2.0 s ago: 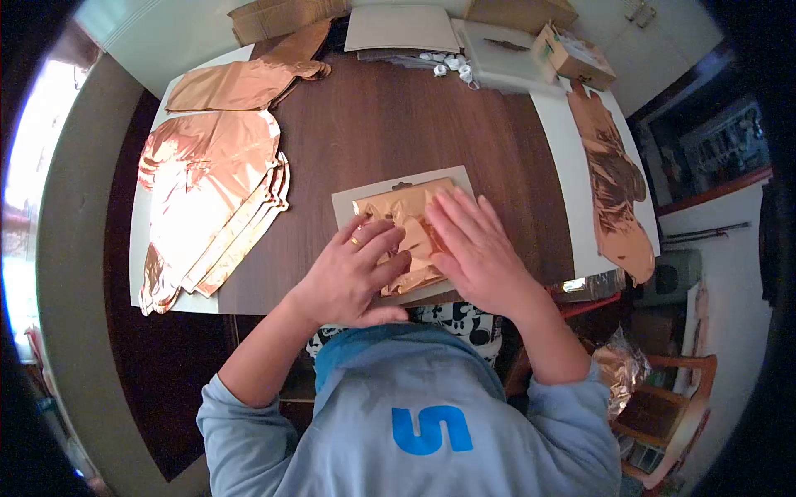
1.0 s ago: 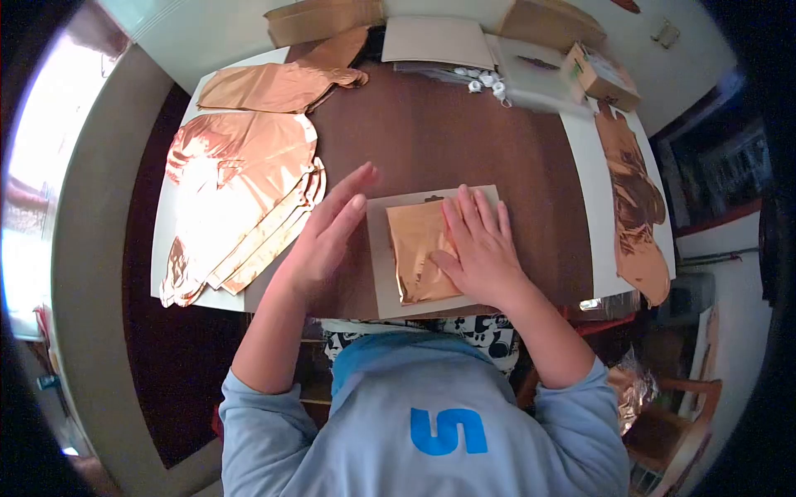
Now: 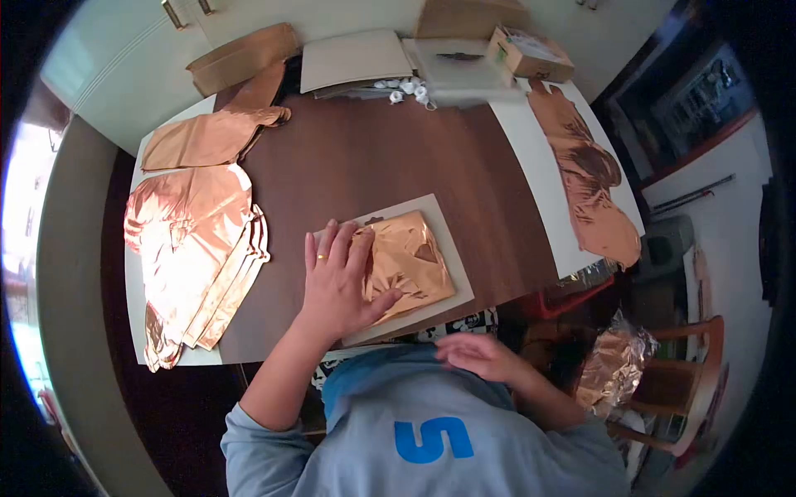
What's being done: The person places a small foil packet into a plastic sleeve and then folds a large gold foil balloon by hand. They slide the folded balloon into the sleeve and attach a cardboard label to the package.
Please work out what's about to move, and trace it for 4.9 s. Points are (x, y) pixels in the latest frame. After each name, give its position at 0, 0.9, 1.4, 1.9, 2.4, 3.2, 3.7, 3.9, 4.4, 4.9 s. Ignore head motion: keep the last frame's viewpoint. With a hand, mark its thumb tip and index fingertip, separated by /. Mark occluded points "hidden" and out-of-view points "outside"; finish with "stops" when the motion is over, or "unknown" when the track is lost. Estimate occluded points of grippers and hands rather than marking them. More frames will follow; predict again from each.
folded gold foil balloon: (398, 267) (430, 301) (424, 300) stops
cardboard backing card: (392, 268) (392, 268) (392, 268) (392, 268) (392, 268) (392, 268) (392, 268) (392, 268) (412, 299) (410, 299)
left hand: (396, 291)/(367, 232) (422, 326)/(390, 262) (421, 335)/(391, 263) (424, 338)/(393, 264) unknown
right hand: (448, 357)/(437, 348) (489, 298)/(483, 304) (460, 282)/(458, 290) (455, 279)/(453, 290) (454, 292)/(472, 308) (454, 295)/(462, 306) (452, 280)/(455, 297) (458, 282)/(456, 292) (467, 284)/(465, 283) (463, 323)/(465, 331)

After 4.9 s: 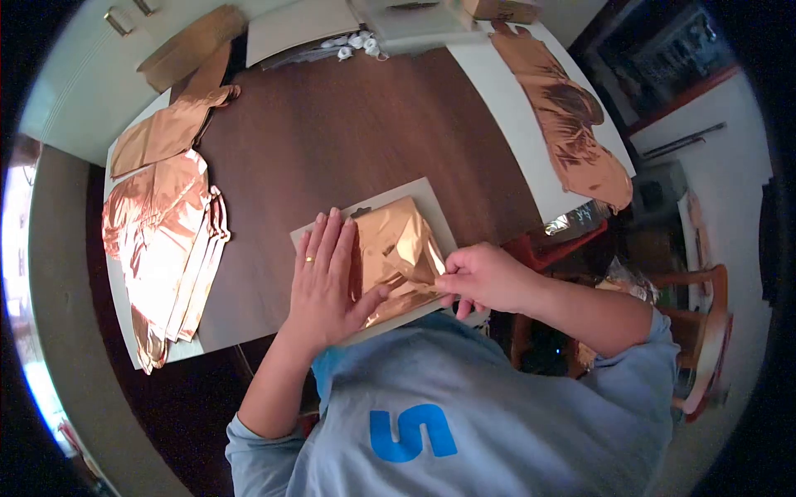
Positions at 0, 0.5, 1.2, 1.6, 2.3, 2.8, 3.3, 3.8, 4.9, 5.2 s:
folded gold foil balloon: (388, 261) (374, 257) (373, 255) (373, 253) (374, 253) (373, 252) (370, 249) (366, 249) (360, 249) (359, 248)
left hand: (385, 287)/(349, 220) (317, 299)/(321, 290) (329, 277)/(325, 268) (332, 281)/(321, 270) (331, 280)/(322, 270) (327, 272)/(318, 255) (332, 276)/(309, 248) (329, 272)/(304, 244) (334, 283)/(303, 236) (407, 332)/(387, 263)
right hand: (437, 281)/(442, 289) (437, 268)/(446, 276) (433, 266)/(440, 277) (433, 255)/(434, 245) (426, 250)/(434, 253) (425, 251)/(435, 255) (430, 247)/(431, 224) (414, 228)/(405, 202) (363, 254)/(365, 189) (370, 251)/(365, 190)

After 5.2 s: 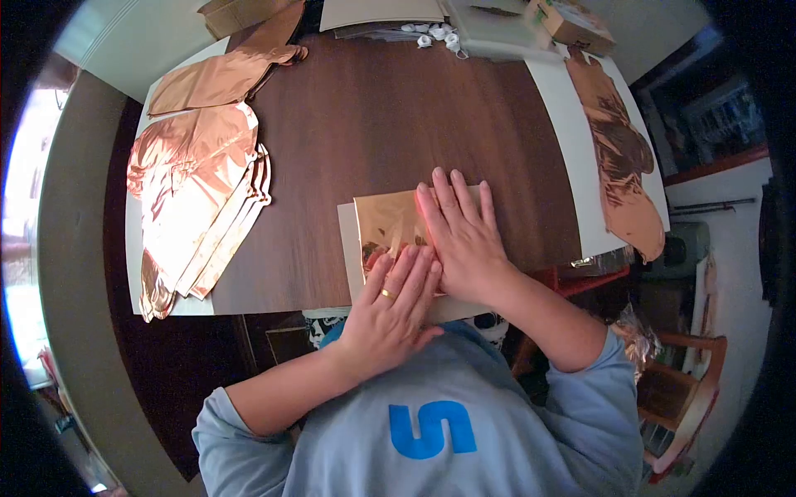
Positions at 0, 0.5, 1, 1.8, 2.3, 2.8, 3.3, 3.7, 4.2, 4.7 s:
folded gold foil balloon: (408, 242) (406, 241) (414, 242) (404, 239) (405, 245) (414, 255) (427, 253) (416, 257) (423, 253) (440, 256)
left hand: (436, 337)/(435, 265) (397, 361)/(381, 297) (448, 268)/(405, 197) (459, 335)/(425, 262) (416, 286)/(375, 215) (415, 269)/(378, 201) (450, 281)/(413, 214) (414, 276)/(368, 215) (433, 279)/(407, 206) (427, 279)/(395, 208)
right hand: (418, 248)/(427, 186) (411, 250)/(426, 185) (412, 249)/(424, 186) (418, 247)/(426, 186) (410, 251)/(424, 186) (426, 265)/(439, 200) (426, 266)/(436, 201) (426, 266)/(437, 199) (426, 265)/(439, 200) (495, 255)/(522, 192)

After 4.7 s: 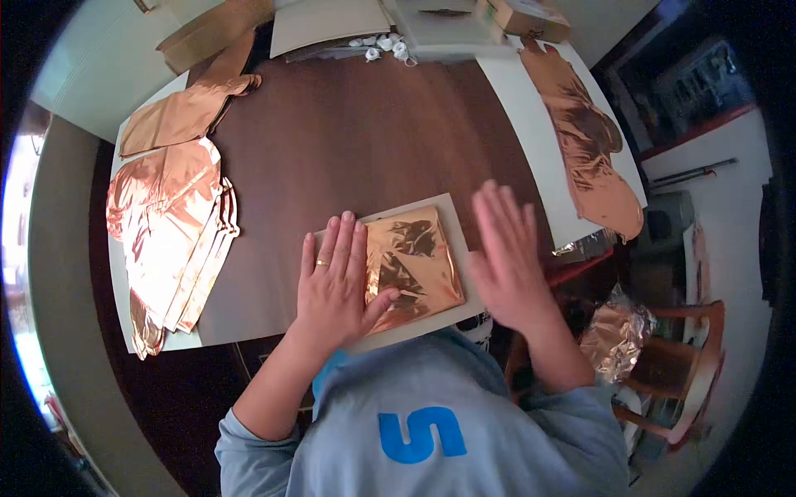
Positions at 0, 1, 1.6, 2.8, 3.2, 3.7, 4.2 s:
folded gold foil balloon: (405, 267) (385, 261) (385, 271) (420, 286) (455, 255) (514, 232) (528, 217)
cardboard backing card: (398, 272) (398, 272) (389, 272) (411, 290) (453, 257) (505, 237) (517, 225)
clear plastic sleeve: hidden hidden hidden hidden hidden (446, 30) (462, 22)
left hand: (395, 291)/(355, 226) (394, 342)/(417, 309) (350, 355)/(357, 341) (424, 307)/(400, 241) (384, 178)/(372, 138) (444, 41)/(436, 32) (461, 3)/(454, 3)
right hand: (459, 260)/(478, 194) (401, 276)/(413, 214) (397, 278)/(413, 215) (443, 319)/(433, 304) (488, 286)/(488, 254) (546, 261)/(542, 239) (563, 244)/(558, 224)

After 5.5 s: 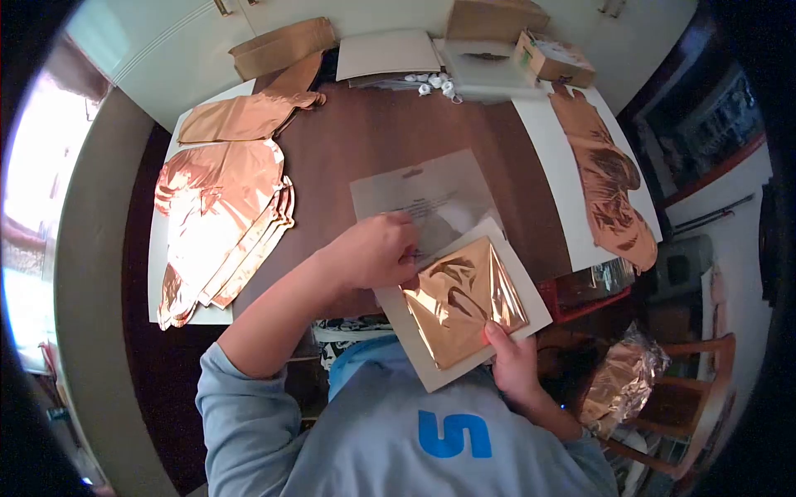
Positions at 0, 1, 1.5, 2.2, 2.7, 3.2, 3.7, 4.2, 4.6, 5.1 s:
folded gold foil balloon: (464, 302) (448, 292) (433, 293) (414, 348) (413, 353) (420, 332) (407, 280) (410, 273) (417, 279) (419, 269)
cardboard backing card: (461, 304) (445, 295) (435, 294) (416, 342) (415, 344) (420, 325) (404, 274) (407, 268) (413, 271) (413, 262)
clear plastic sleeve: (425, 209) (405, 204) (408, 198) (411, 317) (413, 320) (418, 310) (403, 269) (407, 264) (413, 269) (413, 261)
left hand: (409, 266)/(400, 255) (411, 270)/(415, 249) (393, 262)/(386, 230) (378, 349)/(387, 337) (354, 335)/(362, 314) (360, 334)/(357, 306) (384, 368)/(337, 286) (384, 338)/(351, 280) (387, 339)/(352, 288) (422, 239)/(400, 199)
right hand: (489, 327)/(488, 323) (467, 320)/(463, 305) (455, 322)/(443, 324) (496, 353)/(472, 343) (484, 307)/(469, 304) (491, 320)/(475, 317) (483, 329)/(492, 280) (471, 316)/(485, 277) (460, 336)/(464, 314) (447, 317)/(432, 311)

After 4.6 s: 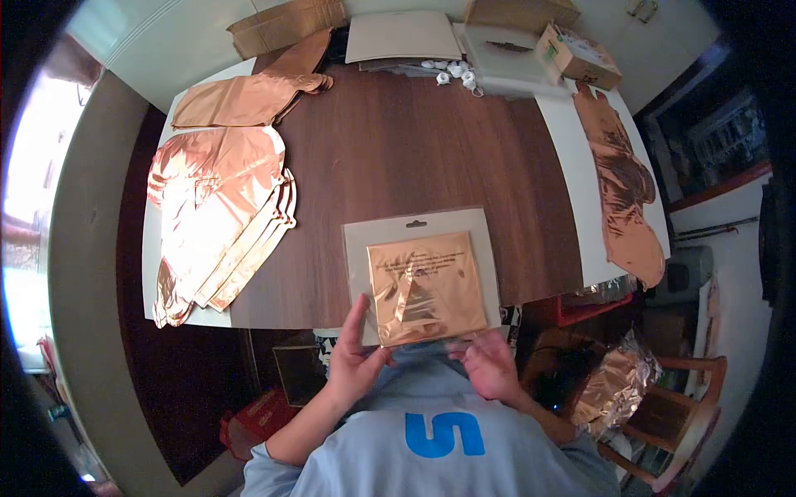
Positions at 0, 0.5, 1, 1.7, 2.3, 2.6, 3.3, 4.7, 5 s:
folded gold foil balloon: (425, 287) (429, 280) (431, 275) (425, 260) (423, 249) (416, 245) (415, 250) (408, 245) (410, 243)
cardboard backing card: (422, 278) (423, 272) (425, 266) (422, 255) (419, 244) (413, 241) stops
clear plastic sleeve: (422, 277) (423, 270) (425, 265) (422, 255) (419, 244) (413, 241) stops
small white ribbon coil: hidden hidden hidden hidden hidden hidden (445, 73) (422, 321) hidden
left hand: (392, 349)/(357, 294) (436, 249)/(413, 204) (450, 268)/(416, 190) (409, 324)/(409, 277) (428, 311)/(441, 278) (423, 313)/(431, 282) (421, 315)/(426, 292) (408, 301)/(413, 275) (403, 298)/(414, 273)
right hand: (467, 348)/(472, 325) (454, 329)/(440, 321) (455, 325)/(441, 318) (457, 315)/(442, 319) (490, 161)/(489, 165) (527, 103)/(526, 102) (450, 76)/(450, 74) (433, 328)/(430, 315) (433, 313)/(428, 292)

